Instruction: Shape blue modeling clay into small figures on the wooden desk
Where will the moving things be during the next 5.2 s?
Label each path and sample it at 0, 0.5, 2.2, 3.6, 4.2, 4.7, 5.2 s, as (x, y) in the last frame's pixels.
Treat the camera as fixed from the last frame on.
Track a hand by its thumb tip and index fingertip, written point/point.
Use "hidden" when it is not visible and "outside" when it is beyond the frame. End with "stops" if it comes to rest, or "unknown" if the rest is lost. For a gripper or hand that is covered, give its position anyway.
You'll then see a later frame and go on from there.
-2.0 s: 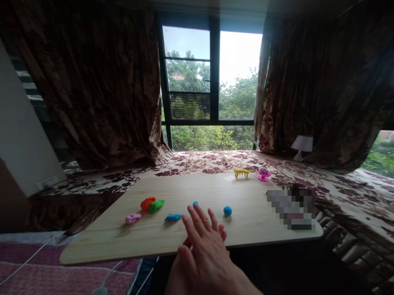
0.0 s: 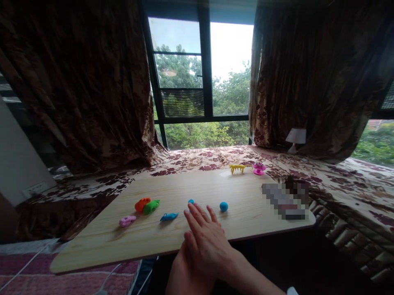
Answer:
small blue clay ball: hidden hidden (175, 253) (152, 247) (178, 230) (152, 252) (180, 264)
blue clay log: (191, 202) (191, 202) (196, 216) (228, 207) (209, 219) (182, 205) (183, 210)
left hand: (186, 230)/(207, 213) (188, 230)/(207, 217) (181, 234)/(186, 228) (168, 232)/(170, 226) (191, 224)/(191, 222) (166, 233)/(168, 231) unknown
right hand: (191, 240)/(187, 216) (186, 240)/(181, 216) (195, 221)/(196, 206) (220, 214)/(219, 208) (206, 223)/(204, 220) (181, 208)/(175, 202) (187, 228)/(175, 225)

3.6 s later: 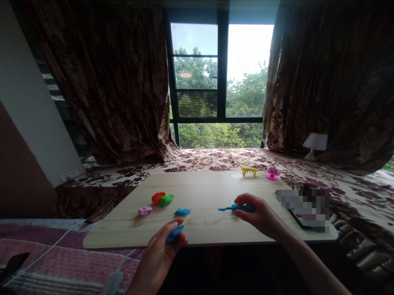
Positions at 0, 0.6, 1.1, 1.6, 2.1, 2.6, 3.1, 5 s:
small blue clay ball: (172, 237) (196, 224) (171, 241) (196, 257) (225, 274) hidden hidden hidden
blue clay log: (243, 208) (224, 218) (196, 201) (200, 206) stops
left hand: (184, 225)/(186, 220) (207, 220)/(205, 219) (183, 226)/(184, 224) unknown
right hand: (234, 215)/(234, 208) (220, 221)/(218, 218) (194, 205)/(189, 198) (203, 224)/(192, 220) (224, 231)/(213, 231) (218, 286)/(213, 283) outside (193, 216)/(195, 197)

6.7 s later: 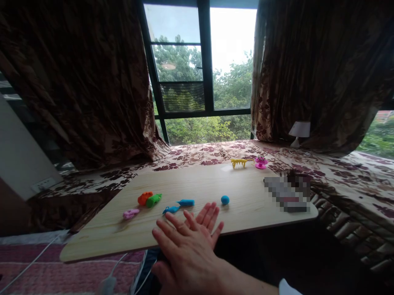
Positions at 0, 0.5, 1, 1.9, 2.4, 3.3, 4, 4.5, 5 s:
small blue clay ball: hidden hidden hidden (202, 223) (201, 224) (200, 225) (200, 228) stops
left hand: (188, 213)/(206, 202) (182, 214)/(190, 199) (190, 215)/(198, 201) (198, 225)/(201, 218) (198, 225)/(200, 217) (198, 224)/(203, 220) (199, 225)/(203, 217) (203, 227)/(204, 216) (200, 227)/(203, 221)
right hand: (157, 266)/(155, 229) (168, 238)/(167, 209) (181, 218)/(175, 206) (203, 232)/(195, 215) (201, 236)/(194, 217) (202, 236)/(195, 222) (199, 240)/(193, 225) (200, 244)/(193, 232) (200, 249)/(194, 215)

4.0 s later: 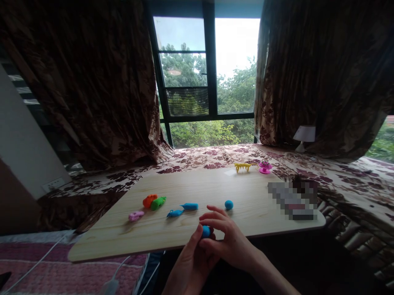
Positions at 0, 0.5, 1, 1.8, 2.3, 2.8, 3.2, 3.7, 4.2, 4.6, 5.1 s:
small blue clay ball: (206, 232) (208, 235) (206, 233) (192, 242) (183, 248) (179, 199) (178, 202) (177, 207) stops
blue clay log: (190, 206) (190, 206) (190, 206) (190, 206) (190, 206) (194, 213) (187, 217) (189, 221) (195, 216) (200, 213) (212, 210)
right hand: (204, 244)/(199, 229) (206, 247)/(199, 236) (205, 253)/(199, 218) (179, 246)/(179, 215) (189, 203)/(185, 197) (205, 213)/(196, 209) (192, 232)/(188, 218) (191, 230)/(190, 213) (188, 240)/(185, 220) (219, 212)/(212, 196) (231, 200)/(226, 189)

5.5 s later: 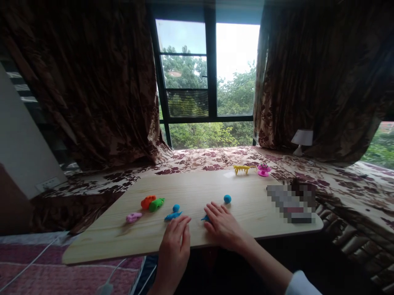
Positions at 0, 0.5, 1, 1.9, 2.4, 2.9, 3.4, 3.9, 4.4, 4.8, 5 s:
left hand: (190, 227)/(193, 217) (193, 237)/(193, 222) (185, 213)/(187, 207) (183, 215)/(187, 209) (184, 216)/(188, 210) (202, 223)/(203, 214) (203, 221)/(204, 216) (198, 218)/(202, 213) (195, 216)/(200, 211) stops
right hand: (208, 224)/(206, 208) (203, 219)/(202, 203) (198, 218)/(201, 202) (203, 234)/(204, 212) (205, 245)/(205, 219) (220, 223)/(210, 206) (209, 226)/(212, 207) (206, 229)/(211, 206) (206, 231)/(211, 207) (210, 242)/(213, 213) (204, 228)/(208, 206)

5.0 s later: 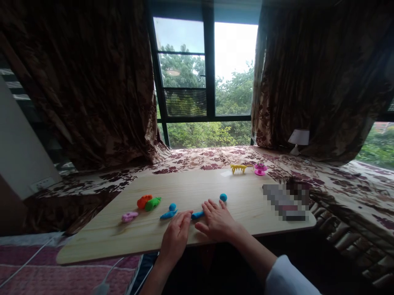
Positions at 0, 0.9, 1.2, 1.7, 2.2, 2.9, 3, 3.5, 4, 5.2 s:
blue clay log: (199, 214) (201, 221) (201, 226) (202, 226) (199, 223) (218, 243) (216, 244) (204, 220) (198, 219) (202, 221)
left hand: (190, 216)/(194, 211) (194, 225)/(196, 219) (187, 220)/(189, 212) (183, 214)/(187, 209) (182, 214)/(187, 210) (199, 226)/(200, 223) (206, 234)/(205, 227) (199, 223)/(202, 217) (198, 222)/(200, 217) (197, 220)/(199, 215)
right hand: (198, 228)/(203, 206) (207, 227)/(202, 213) (199, 250)/(198, 223) (195, 257)/(197, 225) (192, 250)/(195, 220) (217, 223)/(210, 211) (216, 221)/(210, 214) (217, 218)/(211, 209) (204, 232)/(205, 212) (201, 235)/(203, 213)

